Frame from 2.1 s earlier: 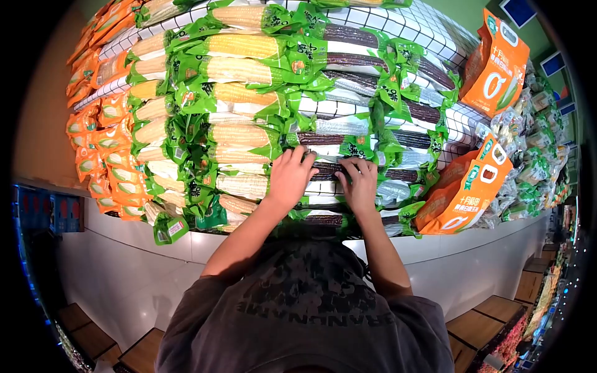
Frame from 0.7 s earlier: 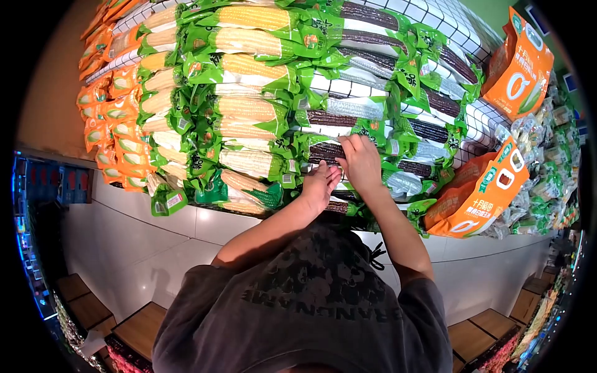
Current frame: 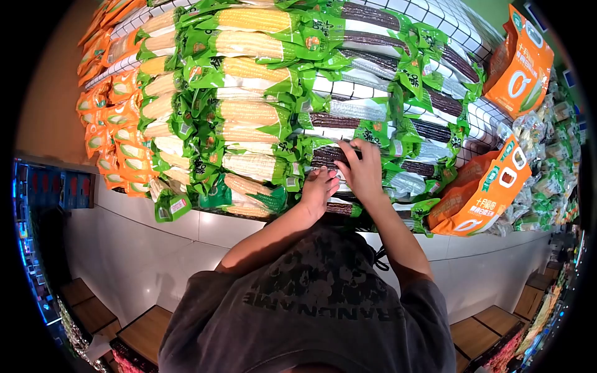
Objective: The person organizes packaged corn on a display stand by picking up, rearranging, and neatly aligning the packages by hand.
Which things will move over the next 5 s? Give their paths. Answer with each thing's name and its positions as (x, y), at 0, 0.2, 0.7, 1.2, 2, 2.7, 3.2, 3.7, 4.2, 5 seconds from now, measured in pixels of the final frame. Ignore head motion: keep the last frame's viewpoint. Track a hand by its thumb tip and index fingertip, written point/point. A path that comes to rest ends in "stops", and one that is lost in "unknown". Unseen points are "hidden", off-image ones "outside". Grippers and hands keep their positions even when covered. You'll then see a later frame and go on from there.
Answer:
purple corn in green vacuum pack: hidden hidden (334, 199) (338, 196) (316, 189) (339, 187) (350, 198) (348, 200) (349, 197) (364, 201)
left hand: (323, 167)/(326, 170) (324, 174)/(323, 172) (323, 217)/(329, 195) (323, 215)/(329, 194) (298, 218)/(292, 190) (316, 217)/(320, 196) (321, 230)/(329, 206) (320, 231)/(327, 208) (321, 228)/(329, 205) (338, 223)/(342, 206)
right hand: (338, 162)/(340, 144) (338, 160)/(340, 149) (347, 199)/(347, 188) (392, 176)/(388, 175) (334, 223)/(323, 204) (406, 188)/(410, 177) (409, 196)/(414, 174) (417, 185)/(415, 175) (414, 181)/(418, 175) (416, 190)/(439, 169)

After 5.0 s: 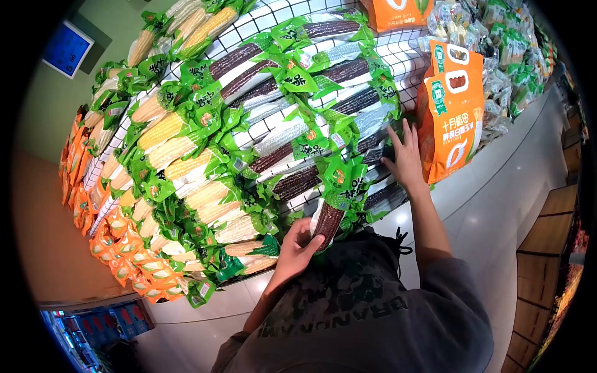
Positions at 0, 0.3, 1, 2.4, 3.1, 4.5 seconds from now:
purple corn in green vacuum pack: (333, 205) (347, 207) (383, 141) (371, 139) (372, 141) (377, 143)
left hand: (322, 237)/(318, 221) (334, 235)/(331, 221) (376, 154)/(374, 135) (378, 169)/(382, 160) (377, 169)/(380, 159) (295, 198)/(294, 196)
right hand: (384, 160)/(389, 127) (376, 174)/(371, 160) (398, 168)/(402, 148) (385, 143)/(380, 128) (388, 144)/(382, 128) (348, 179)/(333, 173)

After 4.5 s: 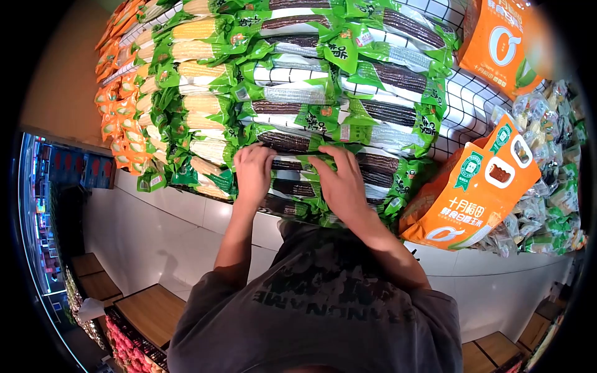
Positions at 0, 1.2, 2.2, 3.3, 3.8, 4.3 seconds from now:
purple corn in green vacuum pack: (287, 165) (287, 145) (309, 151) (341, 140) (317, 167) (303, 80)
left hand: (272, 155)/(272, 154) (263, 155)/(266, 155) (306, 177)/(306, 177) (294, 200)/(298, 183) stops
right hand: (325, 174)/(314, 159) (337, 176)/(350, 153) (331, 184)/(343, 148) (353, 178)/(368, 149) (338, 192)/(341, 158) (338, 111)/(332, 70)

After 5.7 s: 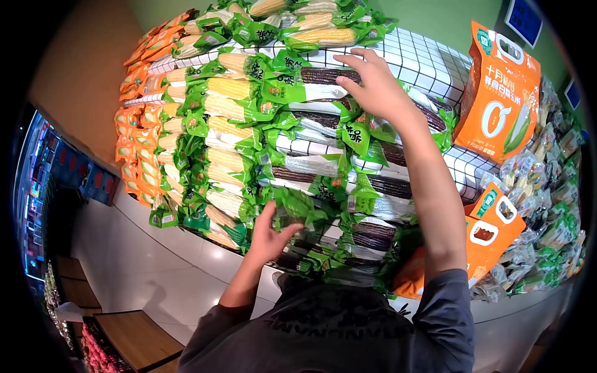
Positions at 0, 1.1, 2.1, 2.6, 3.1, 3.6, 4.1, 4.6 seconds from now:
purple corn in green vacuum pack: hidden (424, 69) (399, 81) (403, 83) hidden hidden hidden (407, 87)
purple corn in green vacuum pack: hidden hidden hidden hidden (371, 250) (357, 270) (352, 270) (352, 274)
left hand: (299, 226)/(290, 203) (376, 95)/(370, 74) (331, 112)/(317, 83) (334, 115)/(320, 84) (354, 232)/(358, 225) (341, 289)/(353, 271) (336, 288)/(348, 271) (338, 278)/(345, 268)
right hand: (340, 79)/(338, 54) (427, 91)/(417, 39) (408, 99)/(388, 67) (412, 95)/(397, 69) (421, 273)/(411, 245) (369, 285)/(364, 274) (360, 289)/(362, 273) (354, 284)/(355, 271)

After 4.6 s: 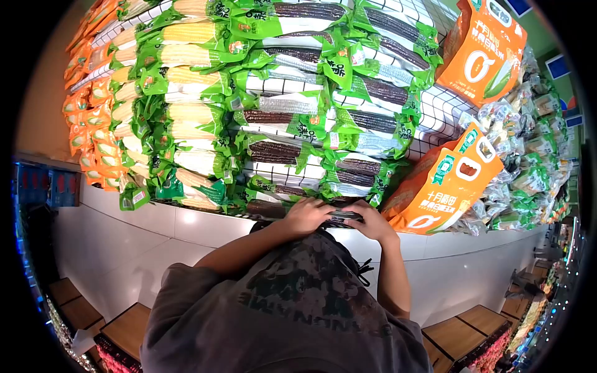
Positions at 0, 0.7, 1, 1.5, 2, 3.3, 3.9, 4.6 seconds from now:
purple corn in green vacuum pack: (340, 214) (339, 160) (356, 129) (355, 131) (361, 130) (367, 132) stops
purple corn in green vacuum pack: (285, 190) (285, 190) hidden hidden hidden (283, 192) (280, 191) (265, 186)
purple corn in green vacuum pack: hidden (340, 210) (340, 210) (340, 210) (340, 210) (332, 213) stops
left hand: (329, 219)/(333, 208) (328, 146)/(328, 149) (326, 136)/(326, 112) (323, 167)/(329, 138) (334, 161)/(338, 130) (278, 217)/(289, 201) (277, 218)/(287, 201) (263, 194)/(265, 168)
right hand: (345, 224)/(344, 210) (357, 168)/(347, 150) (365, 144)/(363, 119) (365, 145)/(371, 129) (371, 143)/(373, 131) (345, 210)/(345, 208) (344, 213)/(339, 205) (346, 225)/(340, 207)

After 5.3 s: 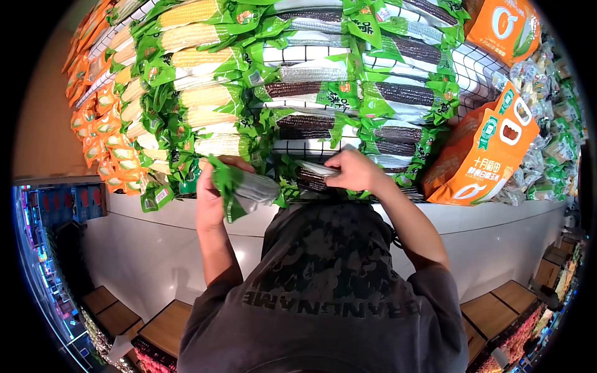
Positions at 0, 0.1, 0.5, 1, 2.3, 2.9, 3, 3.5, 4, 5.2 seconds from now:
purple corn in green vacuum pack: (246, 188) (236, 190) (253, 178) (317, 134) outside outside outside outside outside hidden
left hand: (233, 187)/(232, 161) (207, 177)/(211, 161) (238, 182)/(227, 149) (286, 116)/(272, 104) (345, 18)/outside (317, 29)/outside (317, 29)/outside (317, 29)/outside (318, 32)/outside (310, 181)/(316, 159)
right hand: (329, 179)/(330, 168) (321, 180)/(322, 173) (317, 172)/(316, 165) (352, 156)/(349, 127) outside outside outside outside outside (390, 182)/(392, 159)

